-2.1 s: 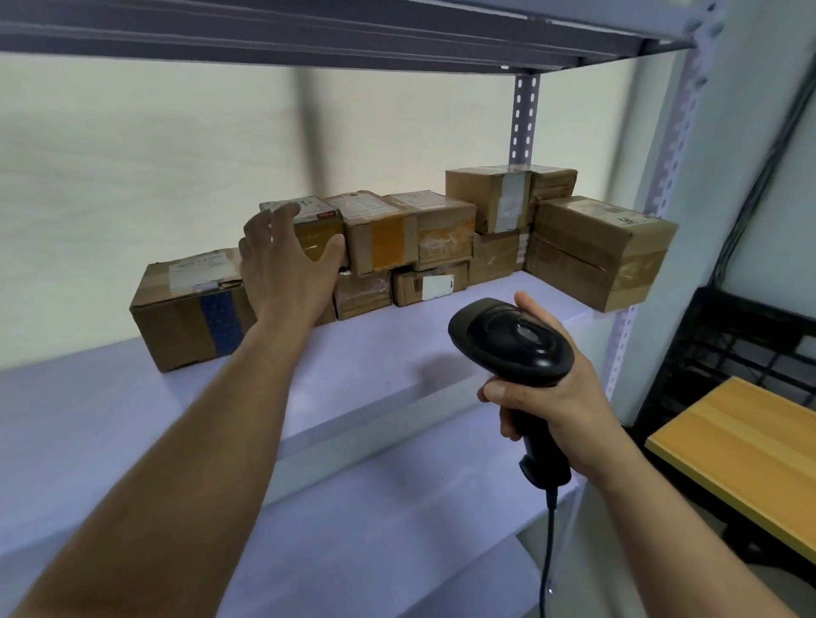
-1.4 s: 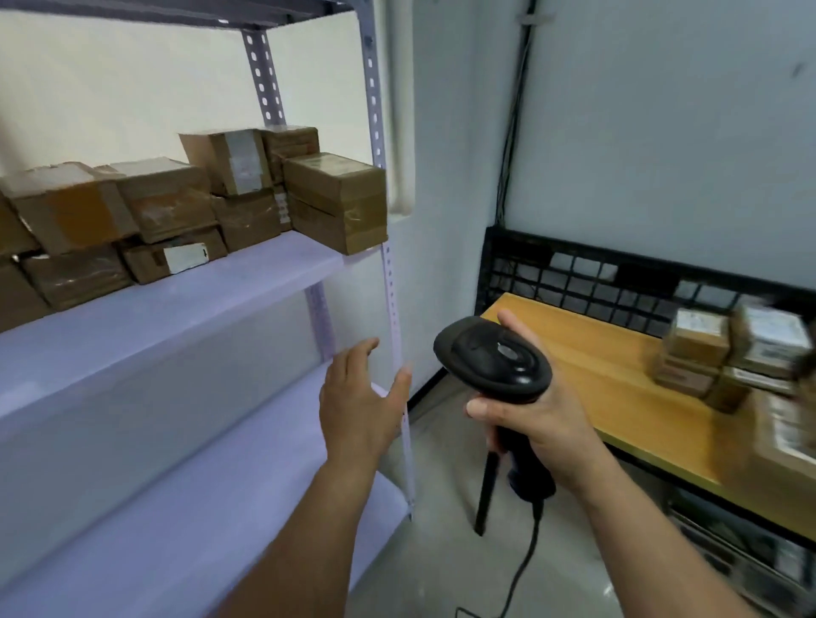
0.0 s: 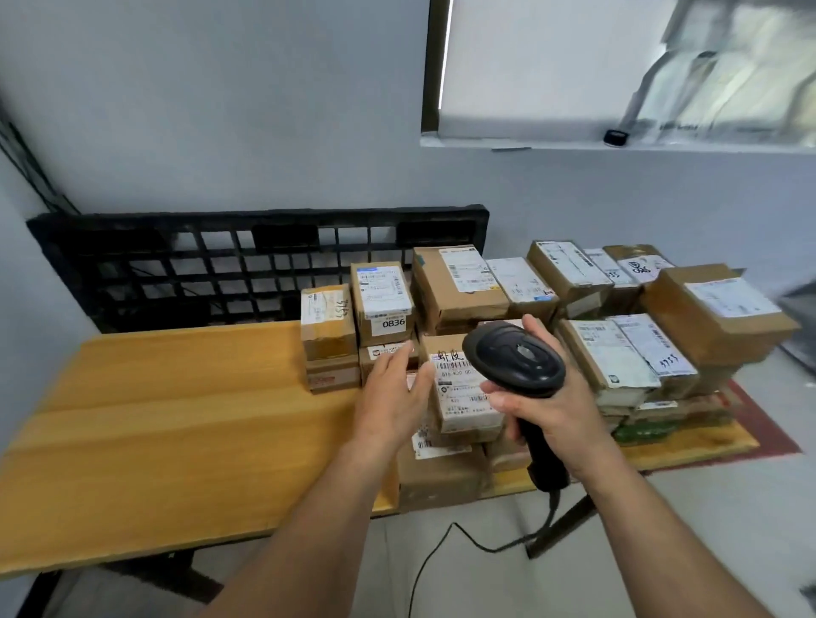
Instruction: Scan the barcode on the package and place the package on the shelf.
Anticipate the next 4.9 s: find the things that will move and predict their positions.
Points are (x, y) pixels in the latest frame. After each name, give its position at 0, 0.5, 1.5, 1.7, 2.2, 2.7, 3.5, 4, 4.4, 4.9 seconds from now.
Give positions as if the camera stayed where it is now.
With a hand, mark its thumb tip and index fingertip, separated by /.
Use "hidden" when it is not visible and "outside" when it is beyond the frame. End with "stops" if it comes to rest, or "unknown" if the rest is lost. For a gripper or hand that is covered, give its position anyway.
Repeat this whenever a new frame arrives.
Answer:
black corded barcode scanner: (519, 371) (523, 375) (588, 399) (606, 418) (577, 512) outside hidden hidden hidden hidden
cardboard box with handwritten Chinese characters: (459, 389) (470, 378) (406, 340) (417, 352) (355, 490) hidden hidden hidden hidden hidden
left hand: (430, 358)/(411, 334) (459, 373)/(423, 351) (404, 395)/(323, 305) (414, 408)/(328, 315) (377, 530)/(230, 451) unknown
right hand: (487, 406)/(519, 318) (497, 410)/(520, 329) (569, 465)/(558, 311) (588, 491)/(575, 328) outside/(530, 395) unknown

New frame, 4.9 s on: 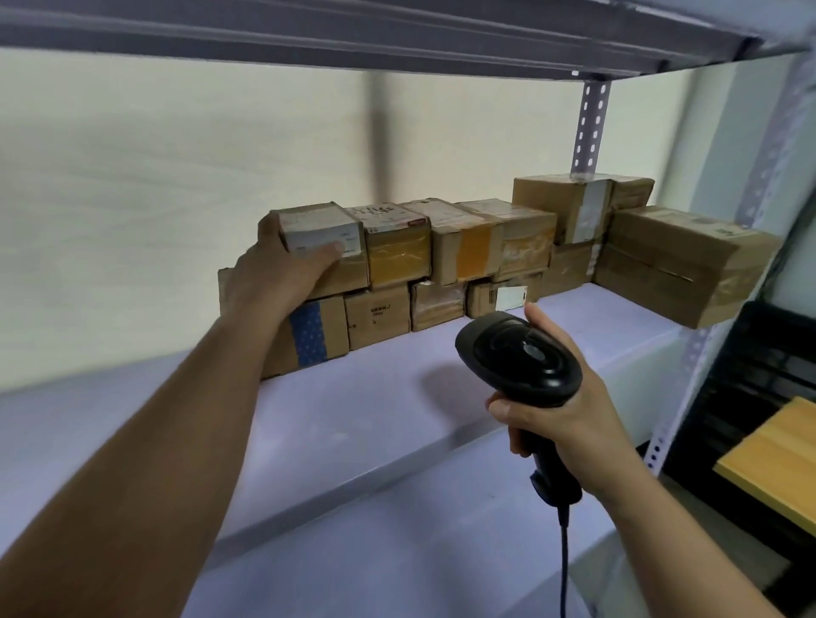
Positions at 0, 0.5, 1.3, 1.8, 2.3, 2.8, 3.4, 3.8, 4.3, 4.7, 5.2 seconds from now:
black corded barcode scanner: (525, 373) (617, 399) outside outside outside outside outside outside hidden hidden hidden
left hand: (333, 234)/(282, 215) (403, 269)/(320, 206) outside outside outside outside outside outside outside outside outside
right hand: (489, 415)/(526, 307) (573, 440)/(619, 327) outside outside outside outside outside outside unknown

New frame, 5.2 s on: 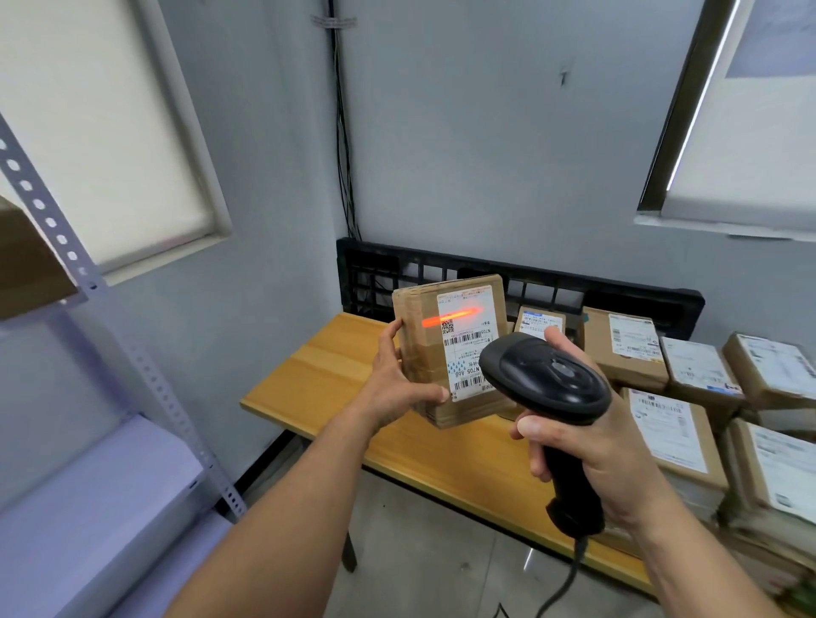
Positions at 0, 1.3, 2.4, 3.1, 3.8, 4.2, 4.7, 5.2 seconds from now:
black corded barcode scanner: (551, 391) (361, 548) hidden hidden hidden hidden hidden hidden
larger cardboard box with QR code label: (453, 349) (227, 446) hidden hidden hidden hidden hidden hidden
left hand: (447, 399)/(403, 320) (239, 521)/(179, 422) unknown
right hand: (516, 437)/(546, 323) outside/(352, 430) unknown

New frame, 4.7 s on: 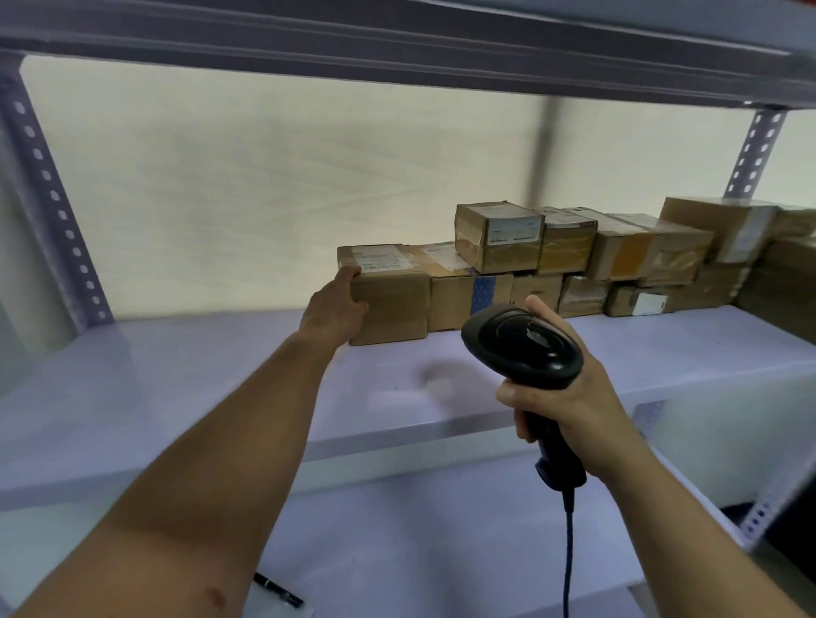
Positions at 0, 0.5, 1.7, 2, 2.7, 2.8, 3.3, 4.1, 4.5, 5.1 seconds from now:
black corded barcode scanner: (528, 358) (672, 413) hidden hidden hidden hidden outside outside outside outside
left hand: (361, 306)/(355, 265) (539, 328)/(504, 275) outside outside outside outside outside outside outside outside
right hand: (499, 398)/(524, 300) (641, 458)/(674, 350) outside unknown

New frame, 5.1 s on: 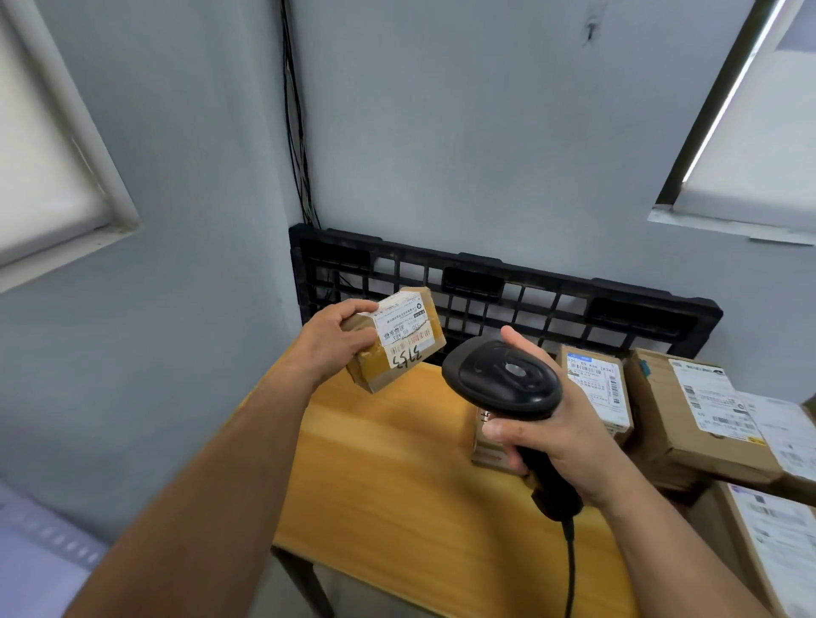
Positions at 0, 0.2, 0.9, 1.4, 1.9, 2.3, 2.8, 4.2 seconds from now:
black corded barcode scanner: (510, 390) (497, 404) (470, 567) outside hidden hidden hidden hidden
small yellow-taped box marked 3753: (395, 338) (386, 341) (301, 451) outside hidden hidden hidden hidden
left hand: (372, 332)/(377, 306) (363, 335)/(368, 309) (273, 438)/(281, 399) outside unknown
right hand: (478, 439)/(499, 326) (461, 454)/(486, 340) outside/(451, 461) unknown

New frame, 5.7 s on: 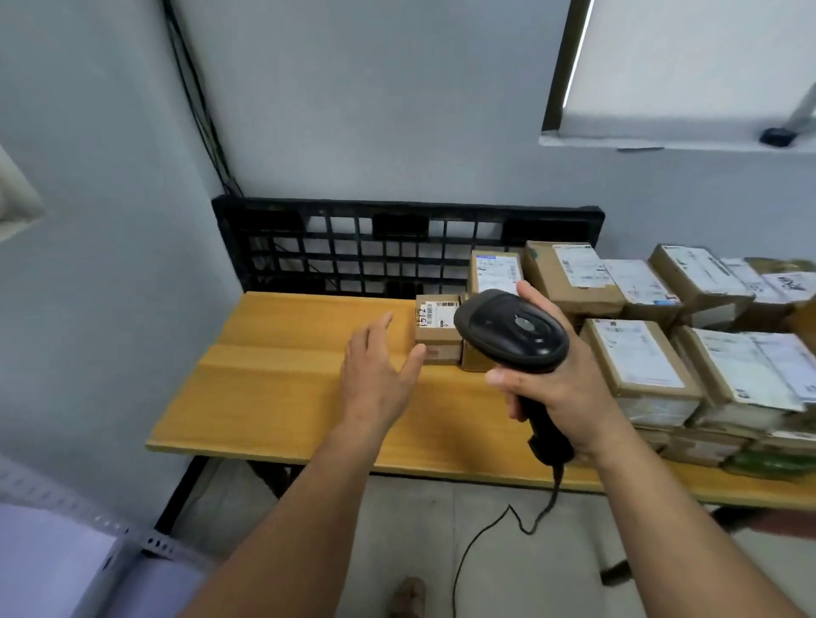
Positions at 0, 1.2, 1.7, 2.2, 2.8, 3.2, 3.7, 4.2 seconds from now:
black corded barcode scanner: (516, 343) (498, 265) (497, 265) (522, 284) (538, 346) (520, 397) outside hidden
small cardboard box marked 1512: (439, 327) (439, 318) (436, 307) (414, 267) (394, 311) (361, 344) (165, 467) outside
left hand: (419, 342)/(385, 308) (432, 310)/(421, 299) (431, 328)/(410, 278) (407, 294)/(386, 251) (378, 308)/(370, 270) (337, 341)/(333, 296) (122, 532)/(106, 399) outside
right hand: (487, 382)/(517, 283) (476, 285)/(500, 239) (478, 285)/(497, 237) (501, 313)/(515, 239) (521, 404)/(509, 280) (496, 472)/(489, 320) outside/(342, 483) unknown

